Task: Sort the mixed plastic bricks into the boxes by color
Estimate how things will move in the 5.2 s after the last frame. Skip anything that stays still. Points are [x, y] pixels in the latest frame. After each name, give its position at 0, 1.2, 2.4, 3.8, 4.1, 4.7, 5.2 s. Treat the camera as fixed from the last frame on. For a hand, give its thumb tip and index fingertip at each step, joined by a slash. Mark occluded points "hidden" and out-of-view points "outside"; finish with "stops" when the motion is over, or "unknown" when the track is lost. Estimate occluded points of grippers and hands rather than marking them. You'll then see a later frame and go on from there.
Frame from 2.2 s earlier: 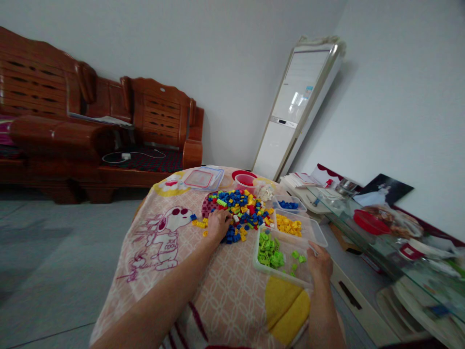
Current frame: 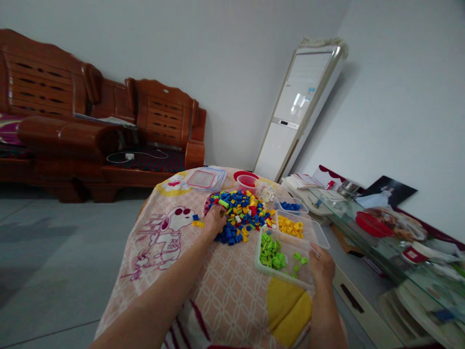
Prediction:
small green brick: hidden [232, 217] [269, 236] hidden hidden hidden hidden
left hand: [222, 216]/[225, 213] [230, 216]/[233, 217] [258, 246]/[271, 244] [229, 218]/[229, 220] [238, 220]/[240, 219] [264, 243]/[267, 242] [269, 250]/[265, 250]

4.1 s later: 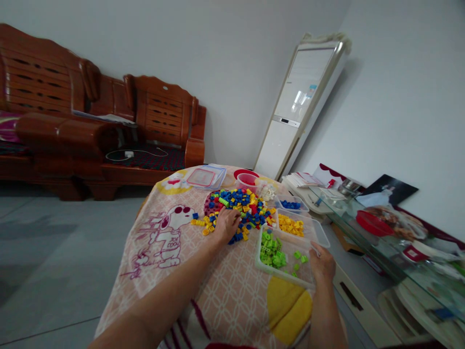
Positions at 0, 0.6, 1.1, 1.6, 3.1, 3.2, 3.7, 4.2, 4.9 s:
small green brick: hidden hidden hidden hidden hidden [239, 218] [265, 232] hidden hidden
left hand: [238, 219]/[240, 218] [264, 242]/[267, 241] [269, 248]/[265, 249] [284, 262]/[292, 256] [235, 216]/[235, 219] [240, 218]/[241, 219] [268, 235]/[272, 231] [260, 228]/[274, 229] [264, 230]/[271, 230]

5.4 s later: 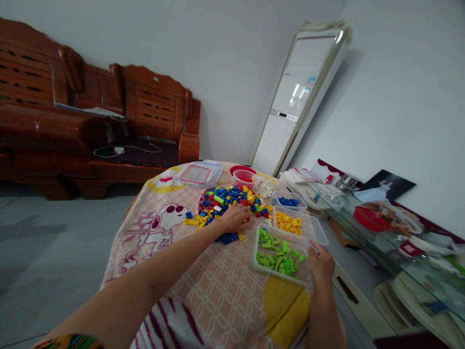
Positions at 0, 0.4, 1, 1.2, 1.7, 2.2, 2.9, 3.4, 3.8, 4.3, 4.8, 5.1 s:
left hand: [249, 224]/[248, 222] [239, 219]/[239, 218] [222, 214]/[230, 211] [223, 215]/[228, 213] [227, 218]/[225, 221] [254, 232]/[259, 231] [234, 220]/[236, 207] [234, 224]/[233, 225] [235, 223]/[245, 220] [237, 224]/[244, 222] [241, 226]/[244, 225] [242, 226]/[245, 226]

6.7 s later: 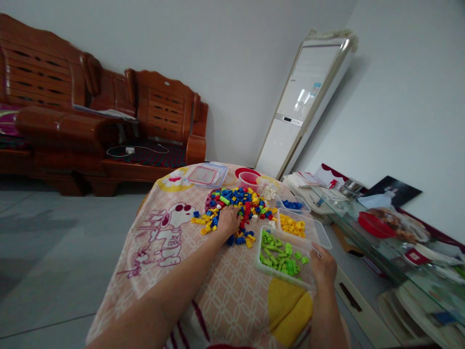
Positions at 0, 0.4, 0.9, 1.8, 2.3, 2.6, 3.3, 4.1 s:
small green brick: hidden [239, 213] [240, 214] [250, 218] hidden hidden hidden hidden
left hand: [239, 215]/[240, 211] [239, 217]/[240, 215] [239, 218]/[242, 216] [253, 222]/[256, 218] [259, 229]/[263, 226] [240, 217]/[243, 212] [239, 217]/[244, 211] [255, 226]/[262, 226]

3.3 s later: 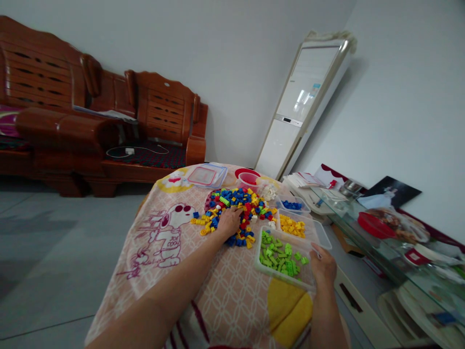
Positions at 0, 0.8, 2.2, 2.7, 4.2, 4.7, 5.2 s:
long light green brick: [225, 201] [225, 201] [225, 201] [225, 201] [226, 202] [229, 206] [236, 214]
left hand: [238, 217]/[243, 212] [254, 227]/[261, 226] [240, 221]/[241, 223] [258, 231]/[259, 230] [228, 212]/[226, 197] [230, 210]/[228, 205] [233, 214]/[237, 209]

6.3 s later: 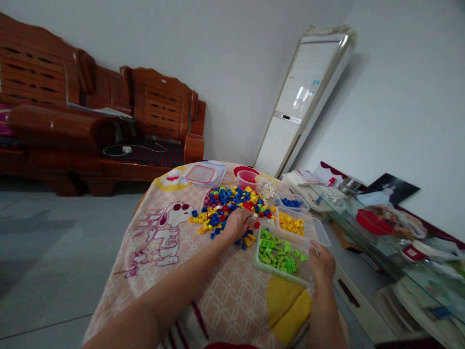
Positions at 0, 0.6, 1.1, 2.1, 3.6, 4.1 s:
left hand: [250, 218]/[254, 218] [235, 216]/[239, 211] [235, 215]/[237, 212] [240, 213]/[241, 213] [245, 222]/[248, 221] [248, 220]/[253, 218]

